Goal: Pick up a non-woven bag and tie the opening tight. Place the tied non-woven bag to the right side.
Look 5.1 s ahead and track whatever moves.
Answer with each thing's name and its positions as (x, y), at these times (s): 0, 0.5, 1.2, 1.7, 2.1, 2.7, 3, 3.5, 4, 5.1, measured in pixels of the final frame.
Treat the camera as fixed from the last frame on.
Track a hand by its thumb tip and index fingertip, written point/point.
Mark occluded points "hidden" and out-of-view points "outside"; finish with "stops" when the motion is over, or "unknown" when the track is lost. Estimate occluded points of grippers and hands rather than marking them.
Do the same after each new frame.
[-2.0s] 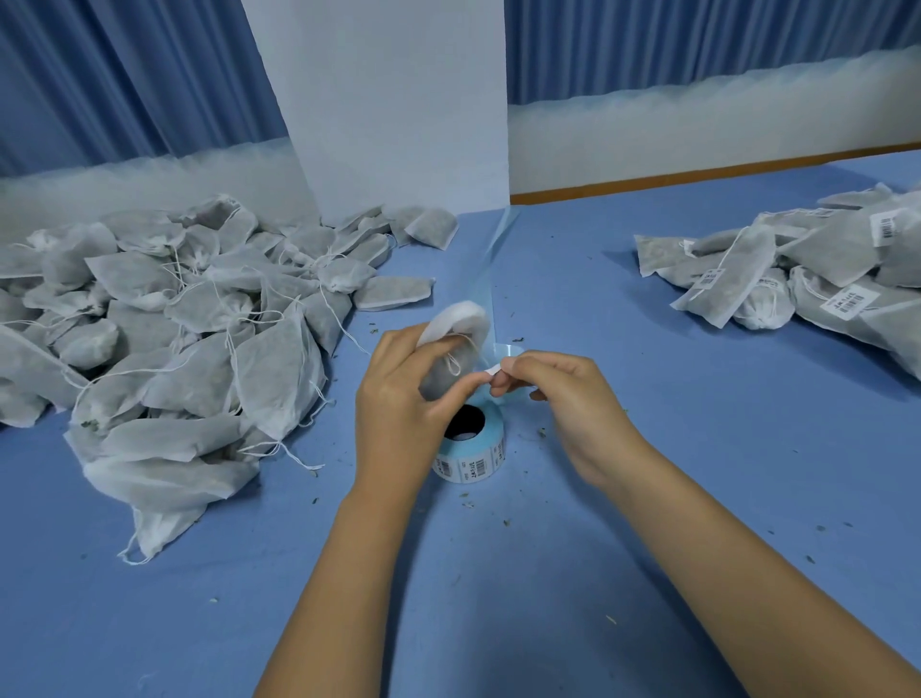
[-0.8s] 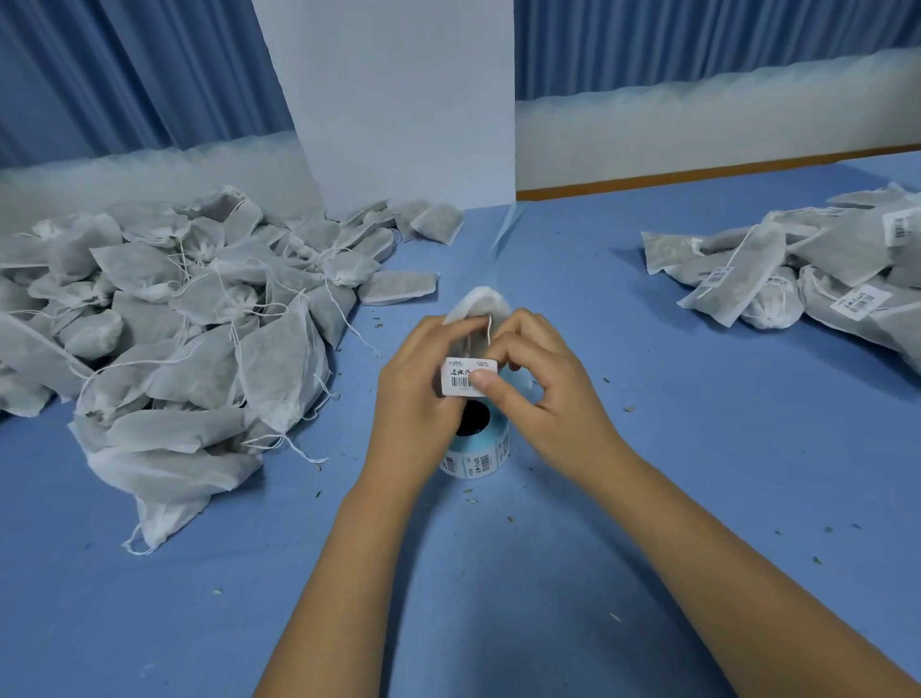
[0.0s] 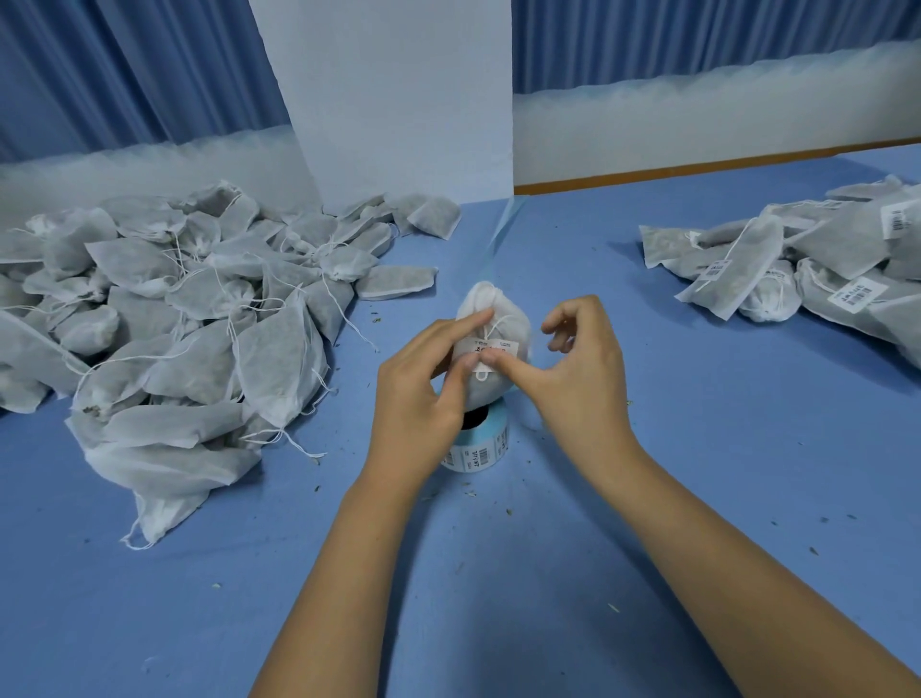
white non-woven drawstring bag: (491, 343) (494, 366) (691, 381) outside (849, 302) stops
white non-woven drawstring bag: (279, 361) (279, 361) (279, 361) (279, 361) (279, 361) (279, 361) (273, 350) (419, 376) (436, 413) (444, 435)
white barcode sticker: (495, 353) (494, 349) (684, 352) outside (847, 312) stops
left hand: (473, 350)/(490, 309) (472, 339)/(443, 299) (720, 370)/(704, 399) (843, 290)/(855, 291) (692, 338)/(723, 329) (287, 400)/(250, 387) (288, 404)/(267, 380) (422, 332)/(427, 313) (463, 338)/(470, 340) (503, 381)/(513, 385)
right hand: (483, 349)/(534, 335) (505, 333)/(506, 335) (732, 385)/(708, 392) outside (683, 363)/(682, 363) (341, 414)/(324, 424) (339, 424)/(332, 443) (439, 344)/(427, 364) (524, 324)/(507, 327) (505, 345)/(498, 352)

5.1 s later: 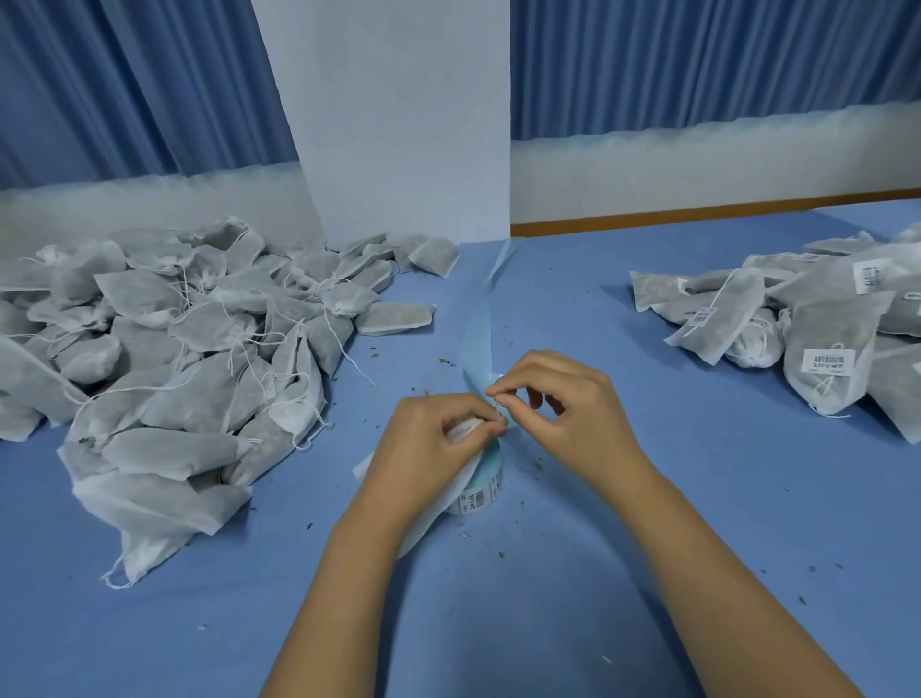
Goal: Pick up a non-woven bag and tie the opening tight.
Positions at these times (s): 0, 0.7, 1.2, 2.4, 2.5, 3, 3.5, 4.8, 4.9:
white non-woven drawstring bag: (439, 475) (438, 469) (445, 480) (416, 424) (410, 418) (463, 397) (411, 381) (417, 383) (399, 378)
blue roll of barcode labels: (472, 476) (472, 476) (472, 476) (472, 476) (472, 476) (472, 476) (472, 476) (440, 442) (447, 442)
left hand: (498, 422)/(507, 426) (463, 382)/(470, 382) (470, 389)/(483, 396) (405, 342)/(433, 319) (390, 338)/(421, 310) (473, 368)/(454, 336) (410, 369)/(377, 349) (410, 442)/(413, 376) (385, 436)/(395, 368)
right hand: (500, 387)/(493, 394) (478, 406)/(478, 409) (481, 384)/(488, 388) (474, 397)/(475, 406) (441, 420)/(443, 431) (486, 400)/(487, 407) (532, 429)/(502, 398) (523, 383)/(534, 396) (516, 400)/(529, 409)

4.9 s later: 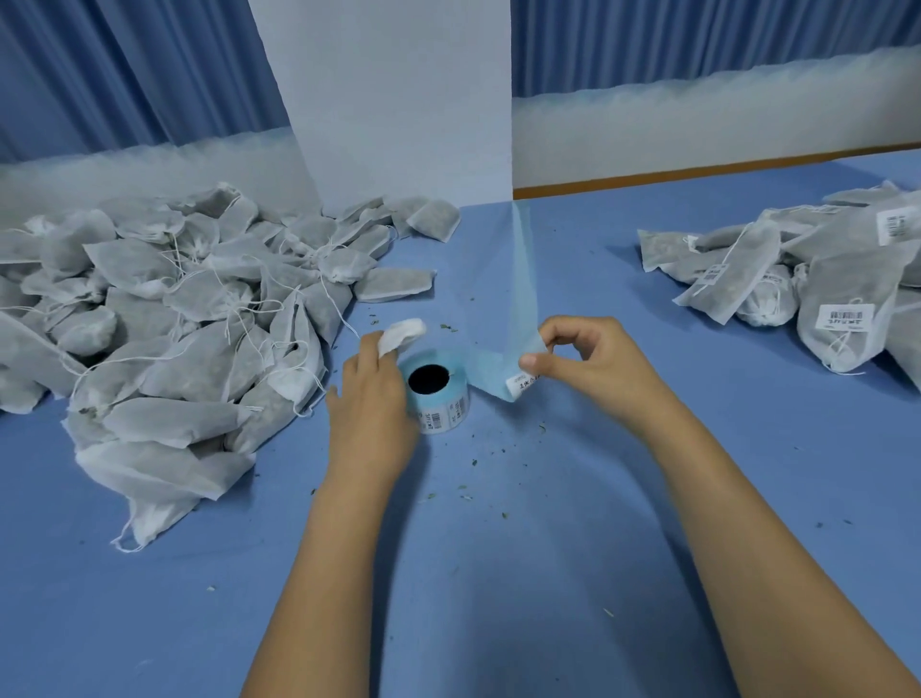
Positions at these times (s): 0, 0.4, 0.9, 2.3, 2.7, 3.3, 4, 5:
white non-woven drawstring bag: (399, 343) (482, 346) (475, 356) (462, 343) (441, 339) (477, 363) (491, 370) (543, 362)
white barcode sticker: (521, 381) (499, 379) (492, 374) (501, 350) (539, 338) (496, 354) (502, 353) (553, 341)
left hand: (386, 401)/(393, 333) (512, 380)/(496, 337) (489, 376)/(486, 356) (474, 349)/(472, 335) (456, 340)/(453, 318) (490, 369)/(493, 320) (485, 360)/(494, 322) (547, 320)/(553, 344)
right hand: (518, 361)/(532, 371) (493, 349)/(499, 369) (493, 377)/(495, 364) (495, 336)/(488, 370) (551, 329)/(552, 348) (494, 349)/(497, 358) (480, 361)/(524, 346) (564, 359)/(557, 357)

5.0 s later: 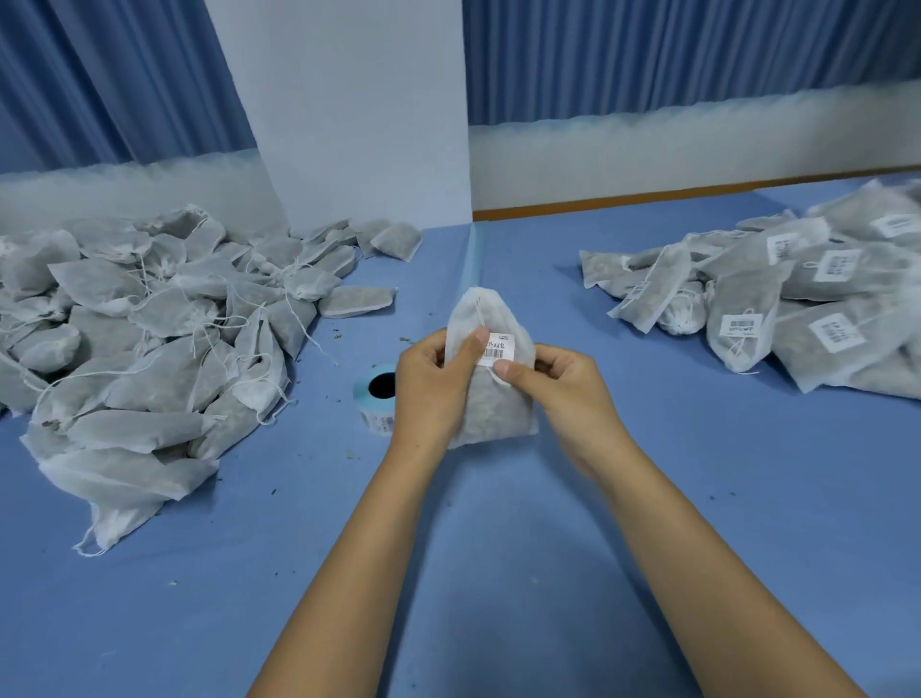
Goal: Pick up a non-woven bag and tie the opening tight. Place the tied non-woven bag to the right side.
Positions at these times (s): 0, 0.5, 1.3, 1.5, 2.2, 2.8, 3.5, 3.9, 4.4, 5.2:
white non-woven drawstring bag: (489, 370) (654, 389) (771, 254) stops
white non-woven drawstring bag: (259, 376) (259, 376) (259, 376) (259, 376) (261, 362) (356, 389) (421, 432) (402, 446) (425, 409) (429, 429)
white barcode sticker: (495, 350) (654, 366) (807, 235) stops
left hand: (481, 330)/(486, 351) (667, 377)/(668, 412) (550, 349)/(569, 343) (383, 363)/(412, 364) (259, 379)/(248, 386) (348, 317)/(343, 342) (450, 347)/(455, 366) (431, 357)/(449, 341) (471, 370)/(481, 373) (448, 367)/(462, 374)
right hand: (496, 363)/(491, 362) (695, 403)/(687, 418) (542, 373)/(527, 367) (387, 389)/(363, 387) (302, 445)/(292, 426) (363, 365)/(351, 363) (517, 317)/(516, 326) (459, 373)/(460, 380) (478, 357)/(474, 365) (464, 362)/(467, 362)

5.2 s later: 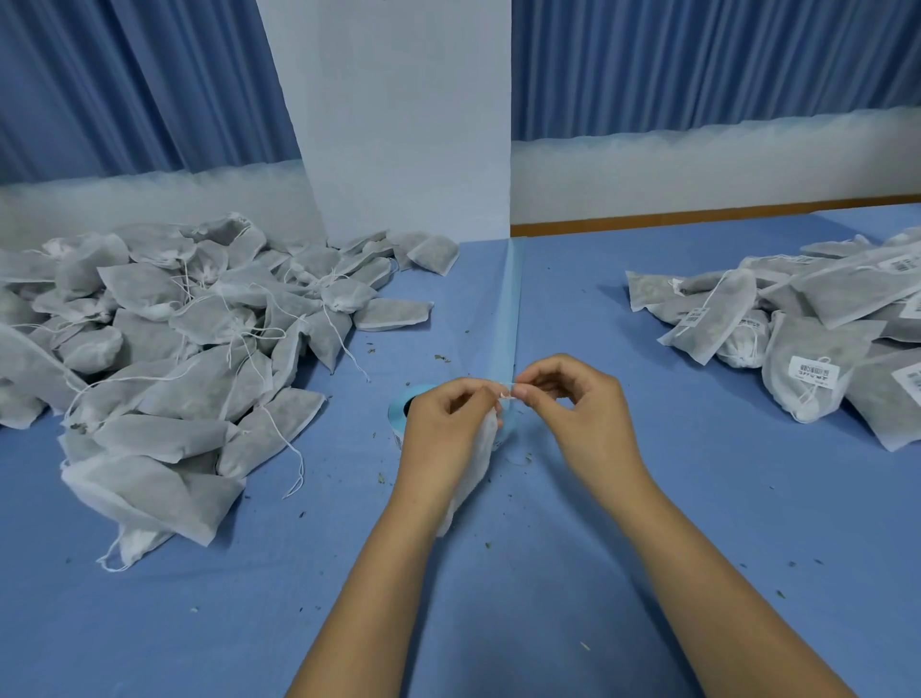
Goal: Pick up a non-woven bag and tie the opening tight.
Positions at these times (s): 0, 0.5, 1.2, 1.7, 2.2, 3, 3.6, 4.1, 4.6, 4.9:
white non-woven drawstring bag: (469, 461) (472, 472) (449, 491) (456, 436) (460, 403) (432, 360) (465, 360) (471, 369) (467, 377) (398, 363)
white barcode sticker: hidden hidden hidden hidden hidden (485, 423) (493, 391) (497, 399) (496, 414) (505, 420)
left hand: (493, 394)/(509, 404) (498, 390)/(510, 407) (495, 405)/(498, 385) (452, 372)/(468, 396) (448, 350)/(457, 349) (445, 389)/(463, 397) (490, 397)/(494, 368) (492, 397)/(494, 382) (489, 398)/(496, 391) (396, 353)/(398, 350)
right hand: (511, 390)/(515, 390) (510, 390)/(512, 393) (553, 362)/(549, 371) (566, 344)/(564, 353) (487, 414)/(486, 421) (489, 419)/(496, 423) (502, 402)/(494, 378) (503, 402)/(488, 403) (505, 404)/(504, 400) (514, 408)/(527, 406)

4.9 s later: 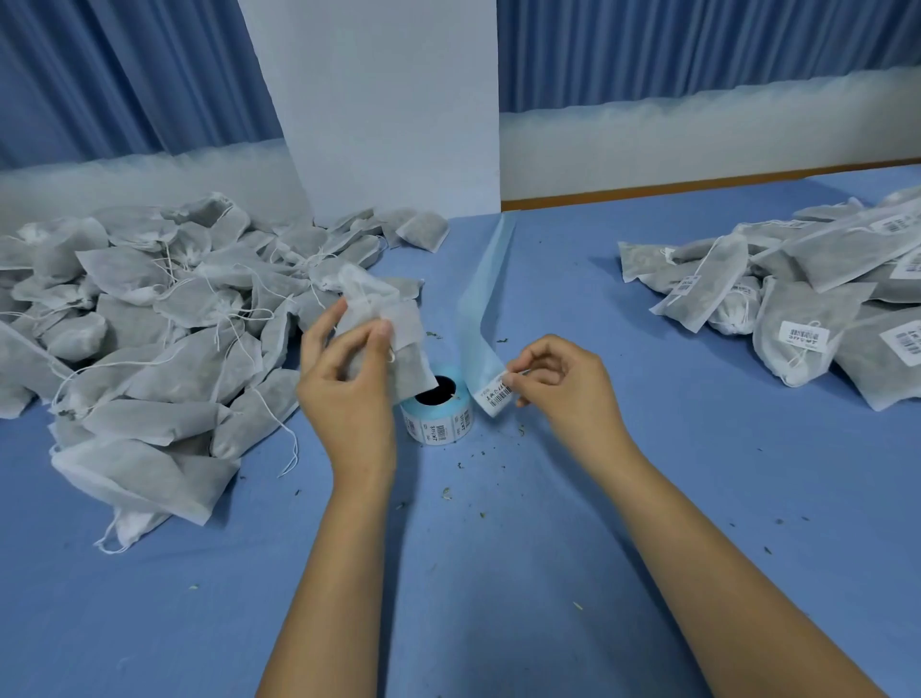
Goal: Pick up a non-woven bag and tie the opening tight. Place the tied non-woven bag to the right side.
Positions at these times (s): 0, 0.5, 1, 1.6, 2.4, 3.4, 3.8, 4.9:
white non-woven drawstring bag: (386, 337) (463, 342) (461, 348) (491, 344) (486, 382) (695, 390) (829, 231) (829, 231)
white non-woven drawstring bag: (260, 413) (260, 413) (260, 413) (260, 413) (260, 413) (260, 413) (260, 413) (291, 395)
white barcode sticker: (497, 391) (502, 344) (531, 334) (508, 356) (486, 376) (759, 381) (920, 212) hidden
left hand: (383, 327)/(385, 324) (486, 359)/(480, 337) (466, 352)/(459, 315) (504, 371)/(495, 315) (489, 354)/(468, 333) (738, 377)/(747, 412) (756, 352)/(774, 361) (318, 388)/(287, 391)
right hand: (505, 380)/(518, 377) (511, 335)/(501, 369) (544, 327)/(551, 349) (504, 355)/(516, 372) (491, 361)/(497, 367) (767, 411)/(781, 427) (770, 368)/(765, 360) (366, 431)/(359, 426)

